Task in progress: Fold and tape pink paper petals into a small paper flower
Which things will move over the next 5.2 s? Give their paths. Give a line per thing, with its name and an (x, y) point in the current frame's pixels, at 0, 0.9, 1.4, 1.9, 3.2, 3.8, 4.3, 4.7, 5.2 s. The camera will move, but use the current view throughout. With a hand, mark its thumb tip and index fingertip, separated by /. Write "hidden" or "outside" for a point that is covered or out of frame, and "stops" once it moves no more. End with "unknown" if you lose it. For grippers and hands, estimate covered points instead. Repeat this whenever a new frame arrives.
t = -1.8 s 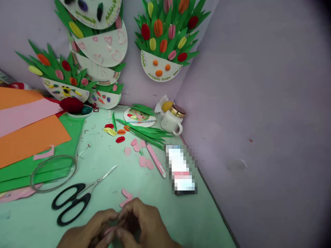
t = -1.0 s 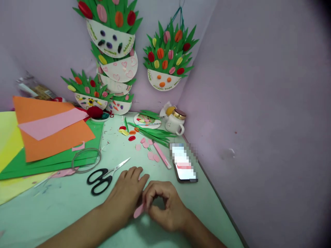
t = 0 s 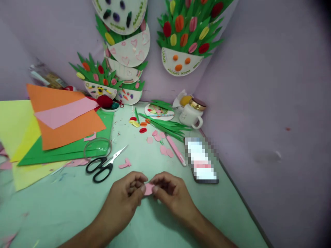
pink oval paper petal: (148, 189) (149, 199) (150, 199) (149, 197) (149, 196) (149, 196) (149, 197) (150, 198) (148, 189)
left hand: (147, 187)/(147, 186) (139, 201)/(147, 204) (139, 201)/(146, 204) (140, 197)/(144, 205) (138, 193)/(138, 196) (142, 190)/(136, 194) (139, 191)/(142, 193) (142, 196)/(149, 200) (143, 187)/(147, 193)
right hand: (152, 190)/(150, 186) (156, 204)/(149, 198) (155, 204)/(150, 200) (156, 197)/(152, 197) unknown

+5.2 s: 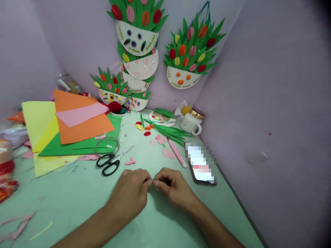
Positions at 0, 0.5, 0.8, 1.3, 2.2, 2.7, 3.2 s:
pink oval paper petal: (153, 182) (153, 180) (154, 182) (152, 188) (144, 177) (146, 177) (149, 176)
left hand: (148, 179)/(151, 186) (145, 170)/(143, 180) (148, 181)/(155, 180) (140, 201)/(139, 211) (147, 173)/(143, 176) (147, 172)/(145, 175) (148, 174)/(149, 180)
right hand: (155, 182)/(154, 185) (153, 180)/(159, 186) (155, 181)/(159, 186) (150, 190)/(158, 195) (147, 178)/(143, 175) (145, 178)/(145, 175) (146, 172)/(147, 180)

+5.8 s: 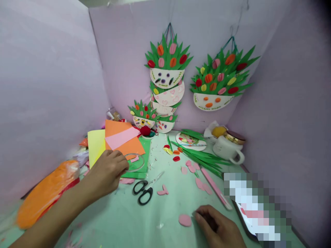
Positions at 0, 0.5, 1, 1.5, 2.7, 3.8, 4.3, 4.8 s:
thin roll of tape: (133, 163) (185, 176) (180, 180) (172, 177) (175, 181) (144, 167) (134, 162) (134, 162)
left hand: (123, 171)/(128, 174) (183, 193)/(179, 196) (188, 197)/(184, 207) (183, 193)/(179, 205) (177, 194)/(178, 206) unknown

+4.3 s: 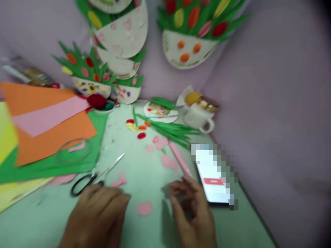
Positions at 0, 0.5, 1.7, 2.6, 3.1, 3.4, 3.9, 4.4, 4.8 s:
folded pink paper petal: (117, 183) (120, 184) (139, 184) (140, 188) (138, 189) (138, 189) (138, 193) stops
left hand: (120, 211)/(129, 207) (104, 193)/(112, 188) (112, 217)/(120, 213) (112, 220)/(119, 223) (114, 220)/(119, 224) (114, 221)/(119, 222) (115, 226)/(118, 230) (114, 227)/(116, 234) (112, 230)/(117, 235)
right hand: (175, 198)/(180, 181) (163, 205)/(167, 188) (123, 213)/(145, 183) (122, 224)/(124, 217) (121, 223)/(125, 218) (123, 221)/(125, 218) (119, 228)/(119, 226) (113, 233)/(123, 216) (120, 226)/(124, 229)

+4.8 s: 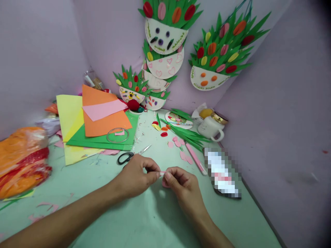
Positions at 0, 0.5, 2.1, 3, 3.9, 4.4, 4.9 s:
folded pink paper petal: (162, 174) (160, 171) (160, 174) (163, 166) (178, 191) (177, 190) (171, 195)
left hand: (160, 173)/(160, 180) (158, 172)/(157, 179) (159, 174)/(162, 178) (159, 167)/(158, 172) unknown

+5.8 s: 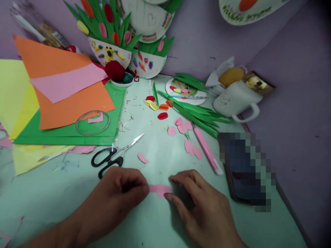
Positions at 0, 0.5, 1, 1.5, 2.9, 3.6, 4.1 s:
pink oval paper petal: (164, 192) (166, 197) (170, 206) (167, 209) (163, 212) (168, 207) (161, 197)
folded pink paper petal: (155, 188) (167, 216) (170, 219) (166, 218) (162, 219) (167, 211) (160, 203)
left hand: (149, 189)/(143, 202) (159, 213)/(155, 233) (162, 217)/(161, 230) (156, 219)/(154, 234) (151, 218)/(151, 233) (156, 200)/(155, 215) (158, 205)/(152, 212)
right hand: (174, 193)/(171, 180) (170, 198)/(173, 202) (174, 216)/(172, 203) (168, 221)/(176, 207) (164, 230)/(173, 209) (172, 210)/(180, 205) (179, 203)/(175, 195)

